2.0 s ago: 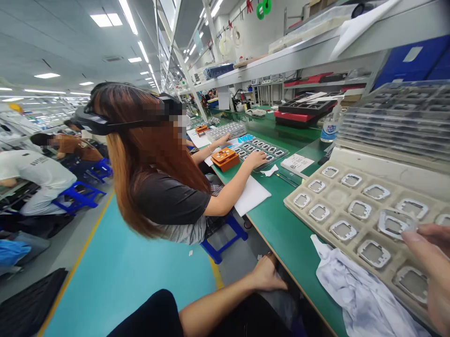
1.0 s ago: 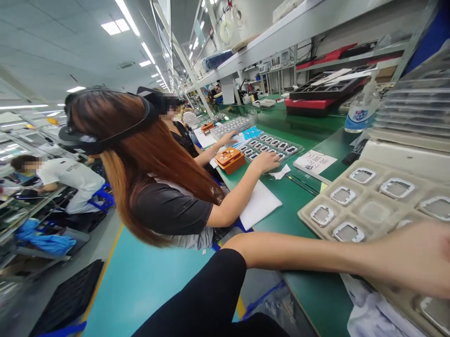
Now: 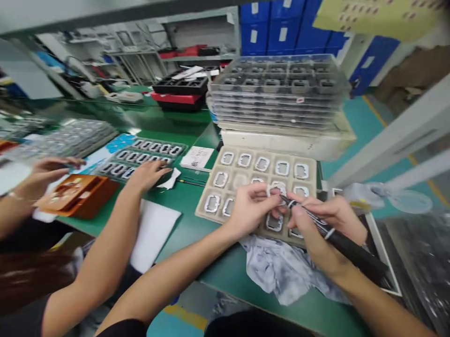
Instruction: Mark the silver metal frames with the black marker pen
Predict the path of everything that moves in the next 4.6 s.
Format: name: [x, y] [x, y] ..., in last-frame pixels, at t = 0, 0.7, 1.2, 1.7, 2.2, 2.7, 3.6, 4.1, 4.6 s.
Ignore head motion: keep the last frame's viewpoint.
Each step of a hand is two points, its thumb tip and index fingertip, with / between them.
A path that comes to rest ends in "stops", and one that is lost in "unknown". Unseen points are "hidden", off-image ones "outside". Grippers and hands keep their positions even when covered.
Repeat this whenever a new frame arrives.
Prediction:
black marker pen: [337, 240] [337, 240] [334, 234] [334, 247] [324, 254] [324, 244] [319, 245] [320, 246] [340, 246]
left hand: [291, 198]/[282, 198] [288, 201]/[283, 205] [288, 204]/[279, 208] [286, 199]/[283, 202] [291, 205]/[285, 202] [291, 205]/[281, 209] [283, 201]/[273, 215] [282, 201]/[270, 216] [291, 203]/[281, 207]
right hand: [291, 212]/[306, 215] [294, 212]/[304, 219] [295, 207]/[305, 215] [292, 217]/[302, 222] [289, 214]/[293, 226] [289, 210]/[295, 220] [288, 210]/[291, 223] [286, 211]/[288, 221] [295, 215]/[305, 221]

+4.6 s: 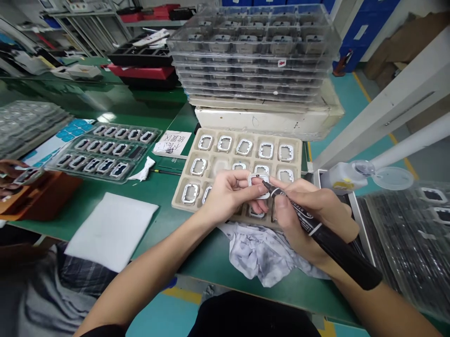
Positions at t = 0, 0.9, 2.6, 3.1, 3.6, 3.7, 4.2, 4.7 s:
black marker pen: [322, 234] [324, 251] hidden hidden [322, 230] [323, 229] [306, 225] [306, 224]
silver metal frame: [259, 185] [258, 182] hidden hidden hidden hidden [218, 171] [218, 171]
silver metal frame: [240, 168] [240, 168] [244, 170] [246, 172] [242, 166] [245, 171] [255, 185] [256, 184]
left hand: [273, 188]/[263, 192] [269, 194]/[263, 192] [247, 171]/[238, 161] [248, 174]/[244, 165] [256, 168]/[244, 162] [260, 173]/[250, 166] [262, 190]/[260, 194] [257, 188]/[258, 195]
right hand: [276, 201]/[285, 208] [275, 206]/[277, 224] unknown

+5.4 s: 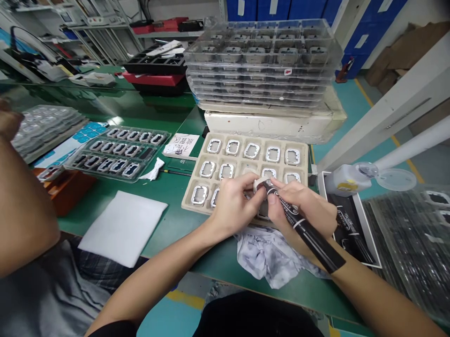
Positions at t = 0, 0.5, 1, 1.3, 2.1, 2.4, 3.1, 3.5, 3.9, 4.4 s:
black marker pen: [304, 227] [316, 217] [307, 221] [320, 221] [315, 217] [314, 215] [315, 216] [311, 216] [309, 218] [320, 213]
left hand: [262, 190]/[262, 197] [262, 188]/[260, 198] [264, 189]/[257, 199] [277, 192]/[266, 193] [270, 190]/[264, 194] [268, 193]/[262, 196] [268, 190]/[262, 197] [264, 189]/[256, 200] [263, 190]/[254, 200] [271, 190]/[263, 196]
right hand: [270, 198]/[275, 206] [275, 194]/[281, 200] [276, 194]/[280, 205] [278, 196]/[283, 202] [278, 195]/[282, 198] [277, 193]/[283, 196] [276, 192]/[283, 195] [275, 193]/[280, 197] [274, 193]/[278, 201] [279, 188]/[284, 199]

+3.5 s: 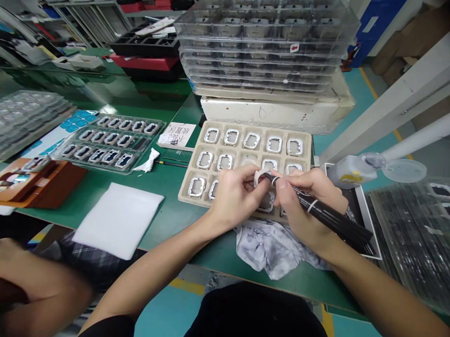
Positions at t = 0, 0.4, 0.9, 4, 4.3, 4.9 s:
black marker pen: [316, 209] [314, 211] [326, 205] hidden hidden hidden
left hand: [266, 181]/[256, 192] [264, 182]/[255, 192] [273, 182]/[264, 187] [278, 169]/[265, 154] [277, 171]/[264, 153] [270, 163]/[269, 163]

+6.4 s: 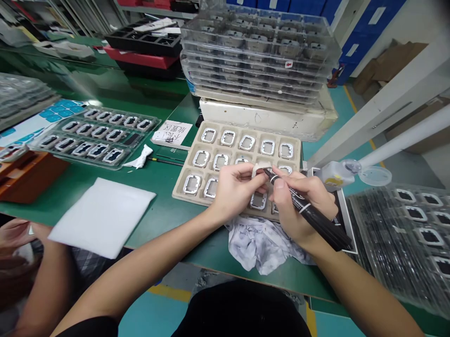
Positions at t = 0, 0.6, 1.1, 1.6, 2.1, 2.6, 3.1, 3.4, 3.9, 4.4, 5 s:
black marker pen: [307, 210] [307, 208] [302, 210] [301, 212] [312, 212] [309, 207] [312, 222] [310, 219] [311, 223] [312, 241] [351, 200]
left hand: [270, 175]/[265, 182] [269, 175]/[261, 186] [266, 176]/[256, 191] [267, 175]/[257, 190] [276, 177]/[267, 180] [268, 177]/[263, 183] [276, 178]/[267, 180] [276, 178]/[264, 185] [277, 180]/[264, 181] [277, 185]/[267, 181] [268, 171]/[262, 160]
right hand: [275, 185]/[279, 186] [275, 181]/[276, 184] [274, 183]/[277, 190] [273, 182]/[275, 188] [275, 186]/[281, 191] [276, 184]/[281, 184] [275, 195]/[283, 194] [274, 193]/[282, 192] [276, 194]/[281, 196] [274, 206]/[280, 206] [321, 165]/[327, 166]

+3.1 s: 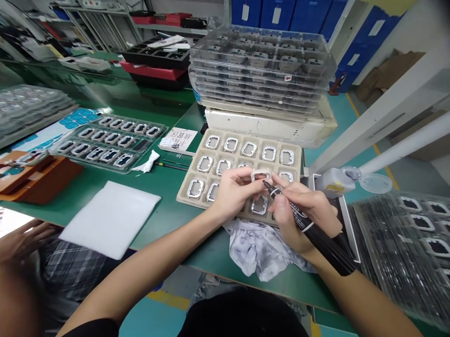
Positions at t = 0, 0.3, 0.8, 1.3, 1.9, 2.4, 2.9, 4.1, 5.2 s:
black marker pen: [309, 227] [307, 225] [308, 228] [308, 246] [347, 207] [347, 204] [346, 205] [343, 208] [306, 213]
silver metal frame: [285, 177] [285, 177] [285, 177] [285, 177] [285, 177] [285, 177] [285, 179] [260, 169] [264, 177]
left hand: [275, 184]/[267, 185] [276, 184]/[265, 191] [276, 186]/[264, 187] [277, 190]/[267, 187] [269, 177]/[263, 166] [269, 176]/[259, 179] [291, 195]/[284, 184] [267, 173]/[255, 172] [274, 181]/[266, 183]
right hand: [274, 200]/[281, 199] [273, 199]/[280, 198] [275, 199]/[279, 201] [273, 211]/[277, 211] [318, 172]/[324, 173] [322, 169]/[325, 173] [322, 169]/[325, 172] [310, 173]/[313, 178] [278, 187]/[280, 191]

